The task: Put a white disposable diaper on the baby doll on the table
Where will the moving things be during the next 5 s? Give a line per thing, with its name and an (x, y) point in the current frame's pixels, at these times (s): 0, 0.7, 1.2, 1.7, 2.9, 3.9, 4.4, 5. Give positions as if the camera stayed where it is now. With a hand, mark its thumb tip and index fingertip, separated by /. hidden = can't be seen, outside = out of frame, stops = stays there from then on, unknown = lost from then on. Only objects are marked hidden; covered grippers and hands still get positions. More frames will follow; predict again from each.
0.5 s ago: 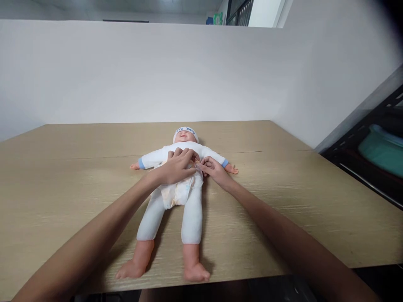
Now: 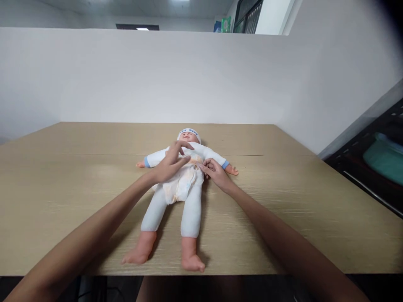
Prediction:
left hand: (188, 157)/(190, 152) (163, 170)/(165, 169) (163, 174)/(159, 173) (152, 166)/(151, 158) (157, 176)/(150, 174) (155, 170)/(161, 173) (158, 181)/(159, 175) (158, 171)/(155, 171)
right hand: (199, 166)/(204, 167) (199, 163)/(204, 158) (167, 164)/(173, 156) (166, 160)/(167, 163) (171, 157)/(161, 154) (171, 168)/(167, 161) (171, 168)/(166, 161) (171, 168)/(164, 163)

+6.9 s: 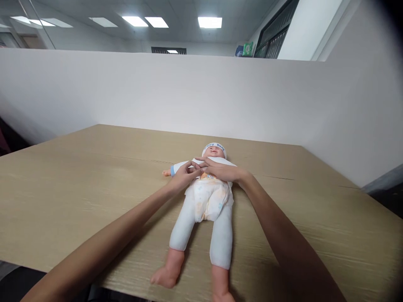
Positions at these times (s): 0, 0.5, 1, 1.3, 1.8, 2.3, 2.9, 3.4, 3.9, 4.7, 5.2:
left hand: (207, 169)/(199, 171) (197, 172)/(198, 176) (199, 175)/(197, 174) (202, 176)/(200, 178) (194, 187)/(204, 181) (191, 186)/(204, 179) (194, 232)/(194, 237) (208, 215)/(197, 215) (205, 215)/(198, 216) (207, 221)/(199, 210) (206, 223)/(204, 207)
right hand: (203, 170)/(193, 159) (201, 169)/(191, 163) (202, 170)/(191, 165) (200, 169)/(191, 165) (199, 165)/(191, 166) (199, 166)/(191, 166) (211, 240)/(208, 245) (225, 224)/(225, 215) (215, 226)/(218, 214) (217, 214)/(225, 219) (219, 207)/(221, 213)

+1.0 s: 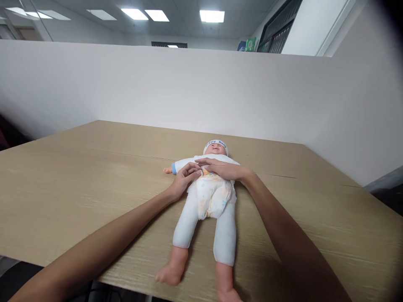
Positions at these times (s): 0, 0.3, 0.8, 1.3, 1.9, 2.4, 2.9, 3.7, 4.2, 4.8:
left hand: (202, 172)/(199, 171) (205, 174)/(202, 175) (197, 184)/(206, 179) (194, 184)/(206, 176) (197, 230)/(197, 235) (210, 213)/(199, 213) (208, 213)/(200, 214) (209, 219)/(201, 207) (209, 220)/(207, 204) (206, 218)/(199, 212)
right hand: (204, 168)/(193, 162) (203, 166)/(193, 162) (202, 162)/(193, 163) (201, 163)/(193, 163) (215, 239)/(212, 243) (227, 222)/(228, 213) (218, 224)/(220, 212) (220, 211)/(228, 217) (222, 204)/(224, 211) (223, 204)/(228, 215)

